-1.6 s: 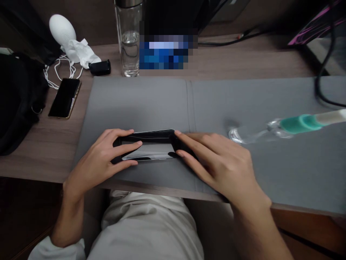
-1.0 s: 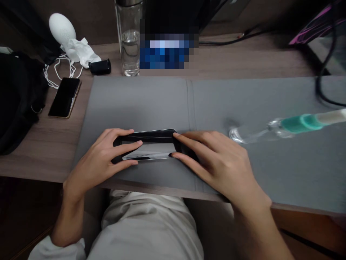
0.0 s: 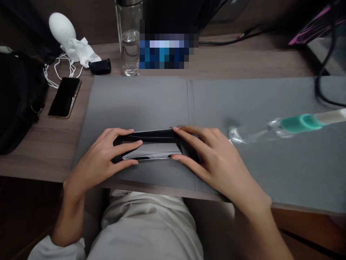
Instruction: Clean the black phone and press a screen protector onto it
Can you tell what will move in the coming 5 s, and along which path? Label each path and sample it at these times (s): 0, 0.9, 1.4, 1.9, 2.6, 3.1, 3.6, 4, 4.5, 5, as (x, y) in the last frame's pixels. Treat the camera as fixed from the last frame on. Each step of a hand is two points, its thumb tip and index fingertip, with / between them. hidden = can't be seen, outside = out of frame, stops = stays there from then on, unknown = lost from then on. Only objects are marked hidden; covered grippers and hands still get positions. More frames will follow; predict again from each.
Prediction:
left hand: (135, 161)/(142, 144) (135, 161)/(142, 143) (137, 162)/(138, 135) (136, 160)/(136, 133) (135, 159)/(135, 133) (134, 158)/(135, 135) (135, 159)/(136, 137) (136, 160)/(138, 132) stops

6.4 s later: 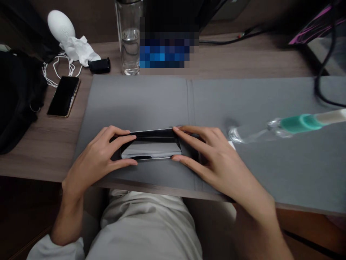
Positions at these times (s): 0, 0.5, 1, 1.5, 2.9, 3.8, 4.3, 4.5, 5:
left hand: (136, 162)/(135, 138) (135, 159)/(134, 138) (136, 162)/(135, 138) (135, 159)/(136, 138) (135, 160)/(135, 137) (135, 160)/(134, 129) (135, 159)/(131, 131) stops

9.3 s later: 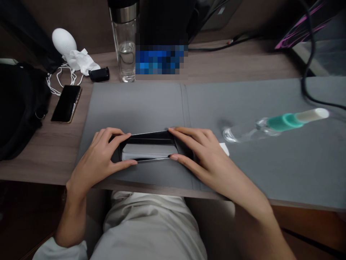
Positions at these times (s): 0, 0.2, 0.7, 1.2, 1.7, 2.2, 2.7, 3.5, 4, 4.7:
folded white wipe: (224, 149) (224, 149) (224, 149) (224, 149) (224, 149) (224, 149) (204, 152) (141, 151) (139, 142) (152, 141)
right hand: (172, 155)/(166, 129) (172, 155)/(166, 130) (171, 156)/(165, 131) (169, 155)/(164, 129) (169, 155)/(164, 131) (195, 155)/(195, 125) (202, 158)/(198, 151) (137, 170)/(132, 156) (134, 160)/(128, 144) (147, 157)/(139, 138)

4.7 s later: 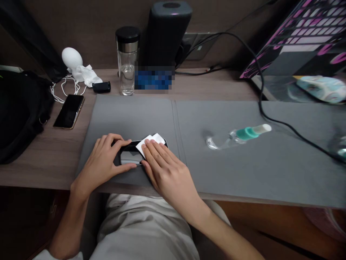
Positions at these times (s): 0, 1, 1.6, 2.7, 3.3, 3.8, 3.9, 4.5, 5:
folded white wipe: (151, 147) (169, 157) (171, 155) (170, 156) (161, 157) (153, 160) (149, 156) (139, 156) (132, 156)
left hand: (135, 164)/(130, 143) (135, 164)/(129, 143) (135, 163)/(130, 142) (136, 164)/(130, 143) (136, 165)/(130, 143) (137, 173)/(130, 142) (137, 172)/(130, 143) (133, 167)/(130, 143) (128, 160)/(131, 137)
right hand: (145, 161)/(139, 144) (160, 171)/(160, 151) (162, 169)/(162, 152) (163, 170)/(162, 156) (155, 173)/(152, 157) (145, 177)/(144, 161) (142, 174)/(140, 159) (130, 177)/(130, 158) (121, 181)/(123, 161)

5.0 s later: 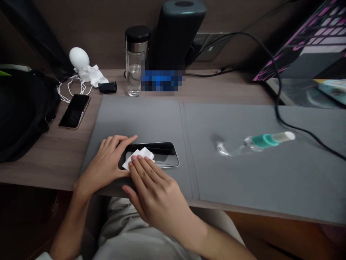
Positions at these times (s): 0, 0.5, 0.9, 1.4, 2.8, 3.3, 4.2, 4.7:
folded white wipe: (138, 160) (134, 152) (134, 156) (141, 147) (167, 162) (140, 159) (170, 147) (199, 145)
left hand: (133, 162)/(137, 138) (127, 159)/(136, 136) (126, 159)/(137, 137) (137, 165)/(135, 136) (143, 174)/(136, 138) (128, 165)/(137, 134) (142, 170)/(136, 132) (139, 167)/(140, 146)
right hand: (126, 185)/(128, 164) (120, 177)/(122, 157) (122, 175)/(122, 160) (137, 163)/(133, 149) (165, 181)/(157, 165) (133, 181)/(123, 166) (167, 161)/(158, 146) (217, 159)/(199, 144)

